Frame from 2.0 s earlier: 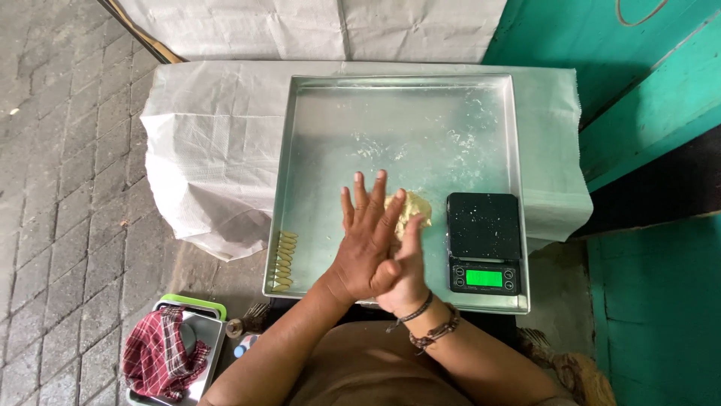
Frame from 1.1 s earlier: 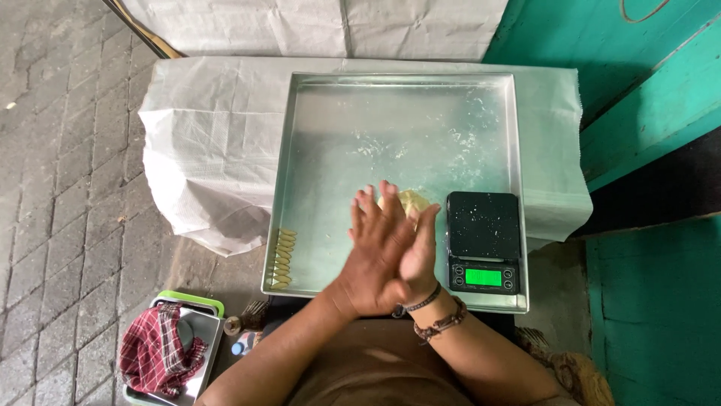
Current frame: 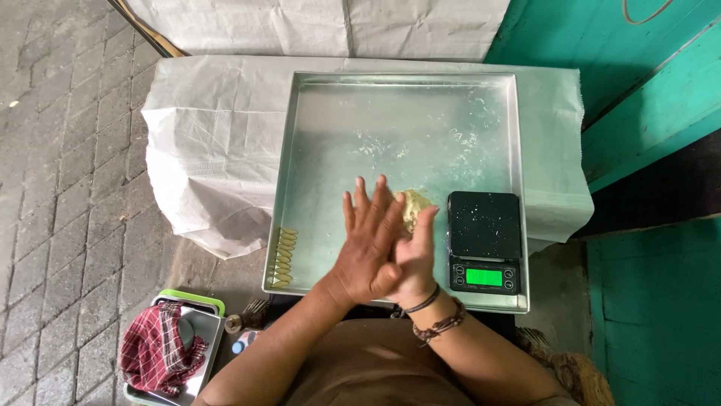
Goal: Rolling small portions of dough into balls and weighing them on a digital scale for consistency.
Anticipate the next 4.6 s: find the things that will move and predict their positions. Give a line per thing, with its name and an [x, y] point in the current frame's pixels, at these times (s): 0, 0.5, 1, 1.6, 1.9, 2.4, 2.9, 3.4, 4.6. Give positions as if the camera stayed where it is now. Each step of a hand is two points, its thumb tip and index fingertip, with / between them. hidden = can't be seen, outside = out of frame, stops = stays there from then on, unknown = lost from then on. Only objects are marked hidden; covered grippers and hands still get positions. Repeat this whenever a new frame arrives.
left hand: [401, 288]/[407, 199] [418, 310]/[428, 214] [411, 304]/[421, 208] [410, 296]/[415, 205] [400, 276]/[402, 193] [408, 296]/[415, 204] [419, 314]/[428, 215] [405, 288]/[412, 200] [404, 278]/[406, 193]
right hand: [434, 198]/[372, 176] [439, 199]/[373, 175] [444, 201]/[381, 177] [442, 198]/[396, 181] [447, 211]/[406, 196] [445, 221]/[406, 206] [416, 198]/[364, 180] [410, 198]/[359, 181] [434, 198]/[369, 176]

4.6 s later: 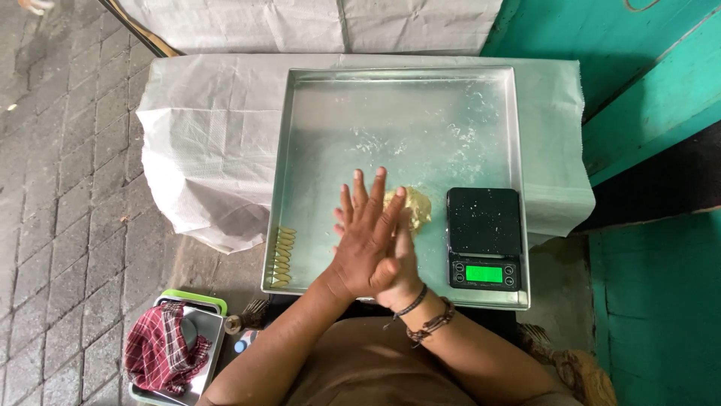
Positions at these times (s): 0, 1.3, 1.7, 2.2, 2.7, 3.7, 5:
left hand: [402, 277]/[405, 191] [406, 286]/[409, 199] [404, 277]/[402, 192] [412, 292]/[417, 205] [406, 281]/[412, 195] [407, 274]/[407, 195] [416, 287]/[418, 202]

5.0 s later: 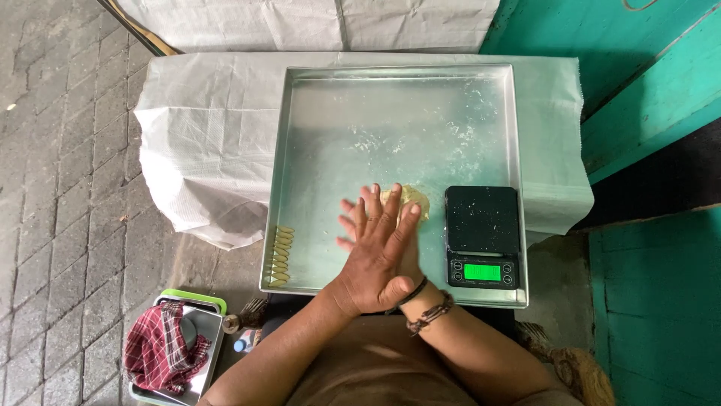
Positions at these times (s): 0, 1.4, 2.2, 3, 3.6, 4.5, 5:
left hand: [412, 287]/[414, 202] [399, 268]/[397, 190] [396, 273]/[399, 191] [395, 271]/[403, 195] [382, 265]/[396, 188] [381, 261]/[402, 185] [378, 246]/[390, 175]
right hand: [422, 194]/[367, 177] [412, 200]/[350, 189] [403, 206]/[351, 188] [412, 200]/[358, 180] [412, 200]/[362, 181] [420, 211]/[371, 184] [416, 206]/[361, 184]

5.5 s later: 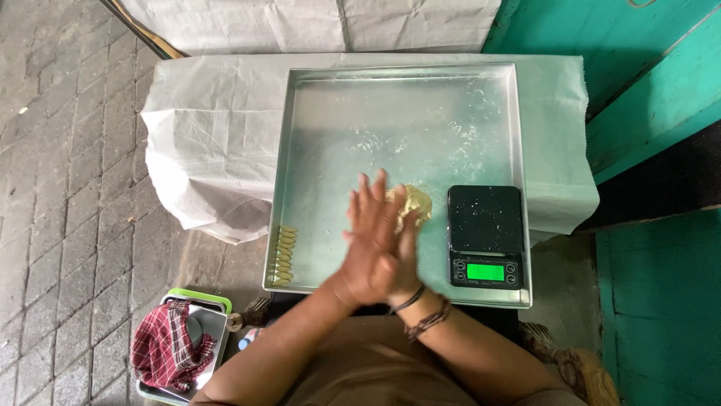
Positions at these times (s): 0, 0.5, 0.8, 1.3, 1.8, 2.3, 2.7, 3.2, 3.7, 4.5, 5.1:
small tapered dough roll: hidden hidden hidden hidden hidden [340, 250] [304, 226] [299, 225] stops
left hand: [392, 269]/[413, 192] [398, 284]/[421, 203] [385, 272]/[407, 195] [383, 276]/[402, 201] [357, 244]/[362, 182] [280, 175]/[268, 159] [287, 189]/[282, 194] stops
right hand: [408, 253]/[378, 193] [427, 208]/[381, 179] [404, 210]/[356, 192] [397, 201]/[345, 198] [377, 208]/[332, 201] [334, 251]/[327, 236] [303, 229]/[298, 221] [298, 226]/[288, 227] [397, 198]/[399, 192] [399, 210]/[410, 208] [469, 212]/[469, 204]

